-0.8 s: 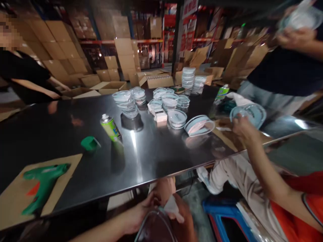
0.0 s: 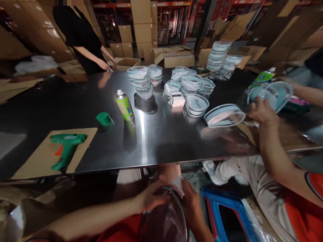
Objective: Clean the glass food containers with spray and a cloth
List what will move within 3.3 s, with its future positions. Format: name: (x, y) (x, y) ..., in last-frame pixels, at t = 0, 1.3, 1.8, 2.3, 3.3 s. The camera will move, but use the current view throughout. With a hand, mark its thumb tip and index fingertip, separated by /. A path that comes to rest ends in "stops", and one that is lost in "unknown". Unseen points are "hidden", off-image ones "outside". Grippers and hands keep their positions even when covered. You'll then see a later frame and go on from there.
round glass food container with lid: (163, 218) (158, 219) (158, 223) (158, 223) (154, 205)
small white cloth: (178, 186) (172, 184) (179, 193) (181, 187) (192, 219)
left hand: (172, 199)/(175, 190) (166, 183)/(167, 188) (171, 193)/(174, 198) (172, 192)/(174, 196) (152, 173)/(150, 174)
right hand: (175, 190)/(176, 181) (171, 187)/(172, 190) (175, 195)/(172, 190) (172, 190)/(175, 190) (182, 210)/(183, 205)

